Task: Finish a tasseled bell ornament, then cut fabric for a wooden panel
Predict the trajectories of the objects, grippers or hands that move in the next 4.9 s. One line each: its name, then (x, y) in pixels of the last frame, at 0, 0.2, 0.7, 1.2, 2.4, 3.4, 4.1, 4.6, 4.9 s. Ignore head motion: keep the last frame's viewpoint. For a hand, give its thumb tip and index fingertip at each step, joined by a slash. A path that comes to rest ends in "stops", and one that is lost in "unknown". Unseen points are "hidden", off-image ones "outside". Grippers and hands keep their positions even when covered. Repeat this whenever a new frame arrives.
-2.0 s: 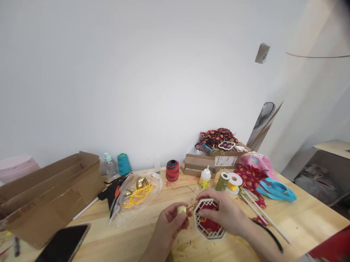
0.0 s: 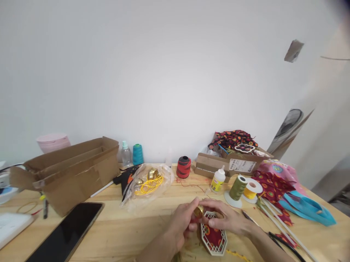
red octagonal ornament with wooden lattice frame: (214, 234) (213, 232) (215, 228) (215, 230) (217, 235) (221, 237) (221, 241) (223, 243) (217, 236)
gold bell: (198, 213) (199, 211) (202, 207) (204, 210) (204, 213) (206, 216) (207, 217) (206, 216) (199, 210)
left hand: (201, 195)/(203, 208) (202, 192)/(202, 205) (199, 198)/(194, 194) (200, 209)/(199, 212) (201, 213)/(200, 218) (209, 221)/(211, 224) (208, 222)/(205, 222) (204, 213)/(199, 229) (198, 203)/(194, 212)
right hand: (208, 223)/(195, 205) (203, 215)/(193, 211) (205, 212)/(196, 208) (207, 217)/(200, 211) (201, 223)/(196, 213) (207, 217)/(198, 211) (205, 218)/(198, 213) (210, 220)/(198, 213) (204, 220)/(195, 197)

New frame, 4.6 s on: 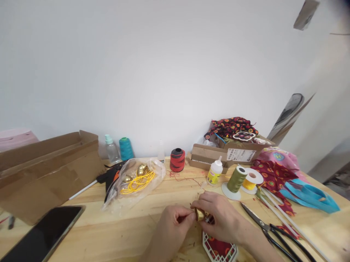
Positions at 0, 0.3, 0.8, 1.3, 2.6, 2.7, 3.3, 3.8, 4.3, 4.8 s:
red octagonal ornament with wooden lattice frame: (219, 245) (212, 237) (219, 226) (212, 222) (218, 234) (217, 234) (217, 234) (215, 234) (205, 229) (204, 232)
gold bell: (200, 215) (192, 208) (193, 210) (195, 209) (197, 212) (197, 212) (198, 210) (196, 208) (193, 206) (192, 210)
left hand: (197, 212)/(192, 231) (190, 202)/(187, 211) (195, 208)/(195, 214) (190, 211)/(194, 215) (194, 202)/(191, 212) (196, 202)/(191, 212) (198, 211)/(195, 209) (195, 206)/(194, 206) stops
right hand: (205, 219)/(191, 211) (198, 218)/(188, 193) (203, 212)/(203, 217) (199, 213)/(193, 200) (200, 217)/(193, 207) (200, 218)/(193, 208) (203, 217)/(195, 206) (198, 214)/(192, 206) (198, 207)/(191, 209) (198, 210)/(192, 211)

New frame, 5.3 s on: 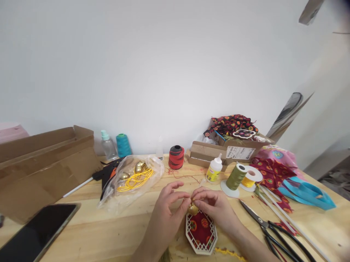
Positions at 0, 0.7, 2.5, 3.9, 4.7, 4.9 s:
red octagonal ornament with wooden lattice frame: (201, 230) (202, 236) (202, 243) (205, 244) (204, 238) (202, 238)
black smartphone: (37, 233) (37, 233) outside (41, 227) stops
left hand: (187, 199)/(191, 199) (189, 199)/(191, 205) (106, 229)/(108, 210) (188, 219)/(191, 218) (186, 218)/(189, 218) (182, 212)/(186, 214)
right hand: (194, 202)/(193, 203) (190, 207)/(189, 205) (186, 220)/(184, 226) (192, 214)/(189, 219) (190, 211)/(188, 217) (187, 208)/(185, 213)

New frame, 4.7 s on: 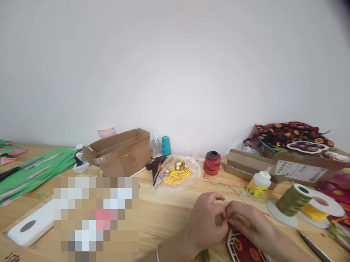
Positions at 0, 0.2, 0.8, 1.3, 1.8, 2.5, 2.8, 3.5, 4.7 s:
red octagonal ornament with wooden lattice frame: (247, 250) (244, 250) (247, 248) (245, 244) (246, 240) (241, 235) (241, 237) stops
gold bell: hidden hidden hidden (228, 214) (230, 213) (230, 210) (230, 211) (229, 215) (224, 208)
left hand: (226, 222)/(229, 224) (222, 215)/(226, 218) (222, 211)/(228, 214) (222, 207)/(225, 211) (226, 202)/(228, 212) (225, 203)/(227, 206) (226, 203)/(227, 209) (231, 208)/(237, 215) (225, 210)/(225, 205)
right hand: (230, 217)/(228, 223) (226, 213)/(224, 217) (229, 209)/(227, 213) (227, 205)/(223, 208) (228, 202)/(225, 206) (229, 201)/(227, 205) (227, 203)/(225, 208) (235, 207)/(230, 212) (228, 204)/(228, 209)

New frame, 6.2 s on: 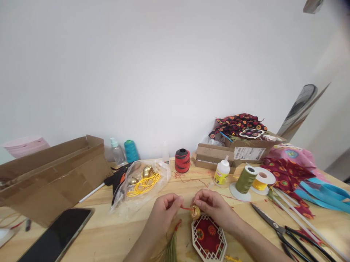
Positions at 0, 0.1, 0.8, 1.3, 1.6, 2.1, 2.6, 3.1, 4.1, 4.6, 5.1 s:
green tassel: (172, 247) (172, 247) (172, 247) (172, 247) (172, 247) (172, 247) (172, 247) (172, 247) (172, 247) (174, 259) (183, 235)
left hand: (186, 196)/(182, 210) (182, 190)/(179, 205) (189, 210)/(190, 213) (191, 207)/(189, 213) (188, 202)/(187, 210) (187, 201)/(190, 204) (190, 210)/(190, 213) (193, 208)/(194, 214) (185, 209)/(186, 212) (178, 219)/(179, 225) (188, 202)/(188, 207)
right hand: (194, 201)/(196, 206) (194, 201)/(196, 205) (193, 202)/(195, 206) (193, 203)/(195, 208) (193, 203)/(195, 208) (194, 203)/(195, 208) (193, 205)/(195, 209) (192, 205)/(195, 211) (192, 211)/(189, 210) (192, 214)/(190, 212) (192, 210)/(190, 211)

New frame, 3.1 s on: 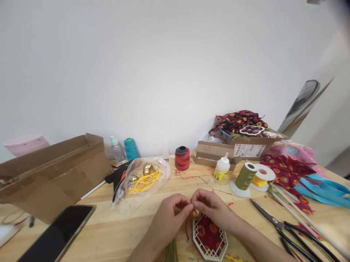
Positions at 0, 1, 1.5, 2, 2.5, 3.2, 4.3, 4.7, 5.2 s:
green tassel: (172, 250) (172, 250) (175, 254) (183, 230) (181, 233) (182, 232) (180, 235) (180, 236) (179, 229)
black smartphone: (57, 234) (57, 234) (57, 234) (57, 234) (57, 234) (57, 234) (57, 234) (57, 234) (33, 250)
left hand: (193, 205)/(194, 210) (185, 205)/(186, 208) (178, 215)/(179, 221) (188, 199)/(188, 203) (189, 202)/(193, 201) (190, 203)/(196, 202) (187, 201)/(191, 205) (188, 204)/(192, 209) (108, 213)/(101, 206)
right hand: (192, 201)/(195, 207) (192, 207)/(189, 207) (192, 210)/(190, 208) (192, 206)/(190, 207) (193, 205)/(186, 204) (193, 203)/(188, 202) (193, 206)/(190, 207) (193, 204)/(191, 206) (194, 203)/(193, 207)

